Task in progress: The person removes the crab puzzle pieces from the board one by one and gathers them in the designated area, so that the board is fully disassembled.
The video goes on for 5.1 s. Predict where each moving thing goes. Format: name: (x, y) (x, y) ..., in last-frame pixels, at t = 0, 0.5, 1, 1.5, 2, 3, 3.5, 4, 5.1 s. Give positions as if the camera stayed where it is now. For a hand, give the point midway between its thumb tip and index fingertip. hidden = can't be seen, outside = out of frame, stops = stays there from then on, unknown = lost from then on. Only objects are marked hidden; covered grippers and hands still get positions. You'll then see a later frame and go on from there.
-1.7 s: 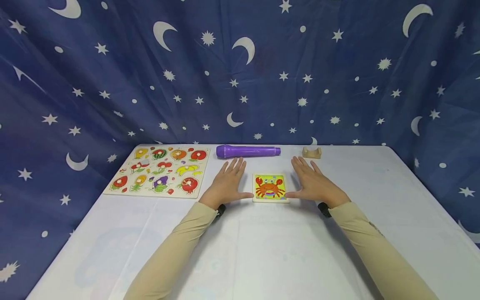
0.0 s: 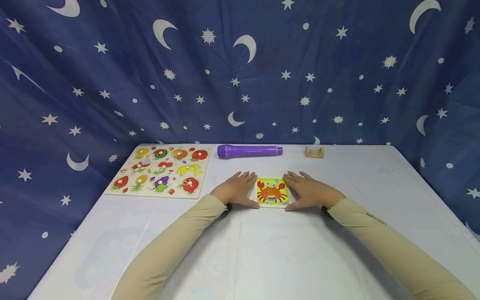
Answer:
right hand: (282, 194) (281, 186) (279, 183) (277, 183) (274, 184) (274, 186) (271, 186) (266, 185) (263, 184)

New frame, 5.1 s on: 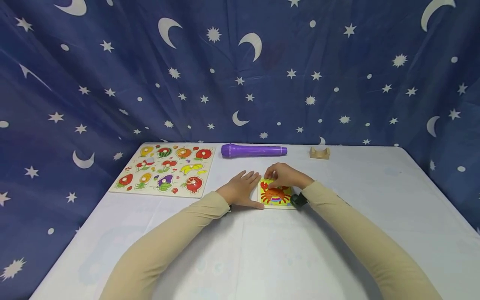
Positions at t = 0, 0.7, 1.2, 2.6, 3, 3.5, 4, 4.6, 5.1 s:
yellow jigsaw piece with red claw: (265, 184) (265, 183) (265, 182) (314, 171) (318, 172) (318, 173) (319, 176) stops
right hand: (266, 185) (266, 184) (267, 183) (316, 172) (320, 173) (319, 173) (321, 177) (322, 177) (318, 174)

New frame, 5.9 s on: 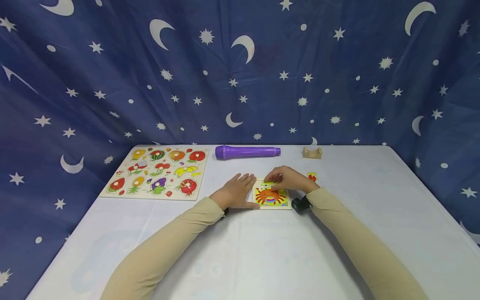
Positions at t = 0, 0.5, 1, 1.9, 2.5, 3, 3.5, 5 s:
yellow jigsaw piece with crab eyes: (269, 185) (268, 185) (268, 184) (268, 184) (268, 183) (270, 181) (291, 176) (326, 174)
right hand: (267, 186) (265, 187) (266, 185) (269, 184) (270, 185) (272, 182) (292, 179) (327, 175)

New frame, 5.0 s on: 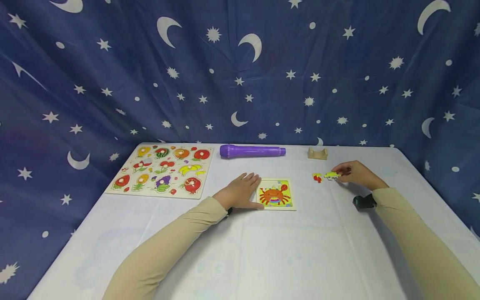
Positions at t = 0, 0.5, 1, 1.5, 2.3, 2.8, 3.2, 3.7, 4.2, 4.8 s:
right hand: (332, 176) (332, 178) (332, 177) (335, 175) (285, 182) (280, 188) stops

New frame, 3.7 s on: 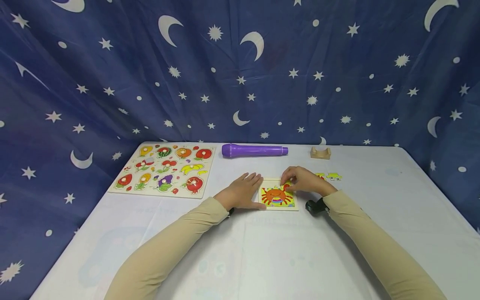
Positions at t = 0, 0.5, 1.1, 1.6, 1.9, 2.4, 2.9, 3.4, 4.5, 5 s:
yellow jigsaw piece with red claw: (287, 186) (287, 185) (286, 185) (286, 184) (287, 183) (287, 183) (293, 183) (330, 180) (352, 176) (350, 177)
right hand: (282, 188) (282, 185) (284, 186) (286, 185) (286, 185) (287, 184) (294, 182) (330, 181) (352, 175) (348, 177)

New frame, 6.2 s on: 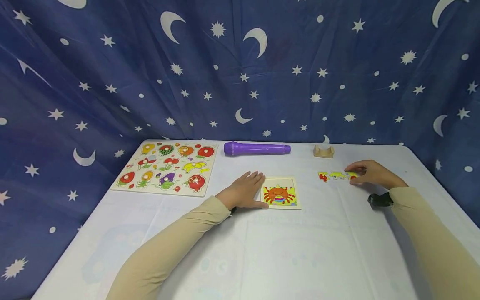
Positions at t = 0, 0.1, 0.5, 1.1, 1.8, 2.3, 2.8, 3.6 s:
right hand: (344, 177) (348, 177) (350, 177) (350, 178) (349, 172) (314, 175) (276, 186) (269, 192)

